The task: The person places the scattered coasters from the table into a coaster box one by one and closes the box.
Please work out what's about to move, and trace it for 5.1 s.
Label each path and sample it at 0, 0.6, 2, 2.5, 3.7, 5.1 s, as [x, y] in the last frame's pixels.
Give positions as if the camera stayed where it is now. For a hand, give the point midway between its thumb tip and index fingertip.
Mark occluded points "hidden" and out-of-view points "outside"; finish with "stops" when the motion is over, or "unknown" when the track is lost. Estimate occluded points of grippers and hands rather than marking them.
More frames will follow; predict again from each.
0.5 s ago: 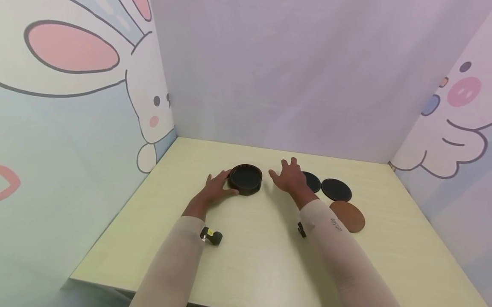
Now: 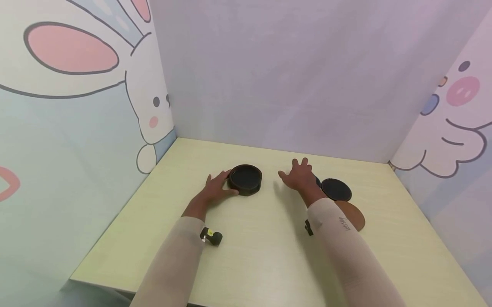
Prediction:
black round coaster: [317, 182] [317, 182] [303, 182] [303, 182] [302, 183] [292, 177]
right hand: [289, 167] [296, 175] [299, 183] [299, 183] [299, 183] [289, 176]

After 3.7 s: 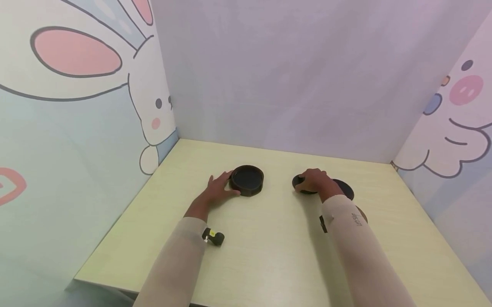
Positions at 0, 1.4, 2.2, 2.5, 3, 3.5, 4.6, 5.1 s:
black round coaster: [304, 183] [294, 177] [274, 172] [267, 171] [255, 169] [248, 173] [244, 178] [247, 177]
right hand: [300, 183] [291, 177] [271, 173] [263, 172] [252, 172] [245, 175] [242, 176] [252, 168]

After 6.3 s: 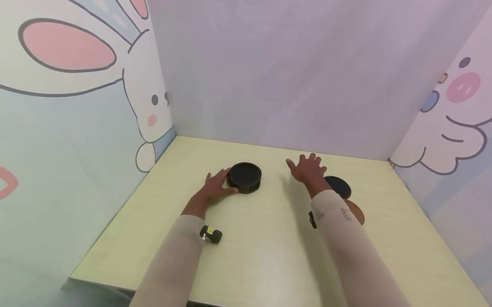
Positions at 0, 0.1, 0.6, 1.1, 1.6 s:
right hand: [297, 159] [300, 160] [316, 172] [327, 182] [330, 188]

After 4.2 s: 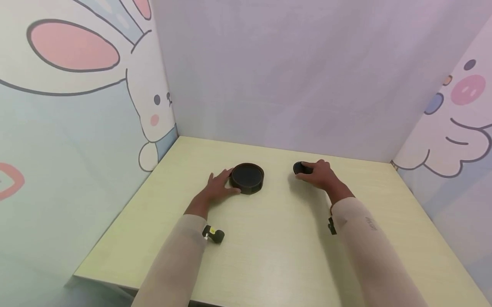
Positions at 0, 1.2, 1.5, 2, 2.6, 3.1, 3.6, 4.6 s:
black round coaster: [305, 169] [273, 167] [265, 168] [254, 168] [247, 170] [244, 172] stops
right hand: [302, 169] [268, 168] [261, 170] [249, 169] [243, 172] [240, 173] [245, 169] [252, 177]

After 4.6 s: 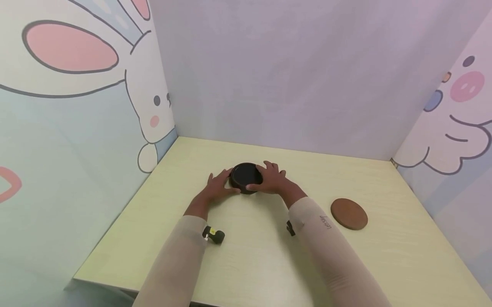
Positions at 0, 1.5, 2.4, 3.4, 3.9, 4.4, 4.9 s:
right hand: [252, 177] [293, 185] [318, 192] [341, 204] [343, 211] [346, 215] [345, 215]

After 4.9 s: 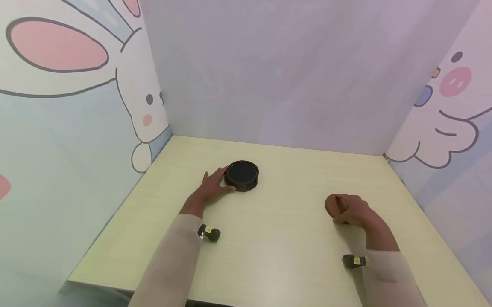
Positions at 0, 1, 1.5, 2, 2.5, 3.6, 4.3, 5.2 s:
brown round box lid: [340, 208] [334, 201] [332, 194] [326, 189] [320, 183] [275, 165] [257, 165] [241, 169]
right hand: [339, 211] [333, 201] [330, 195] [324, 189] [316, 183] [271, 166] [251, 166] [234, 170]

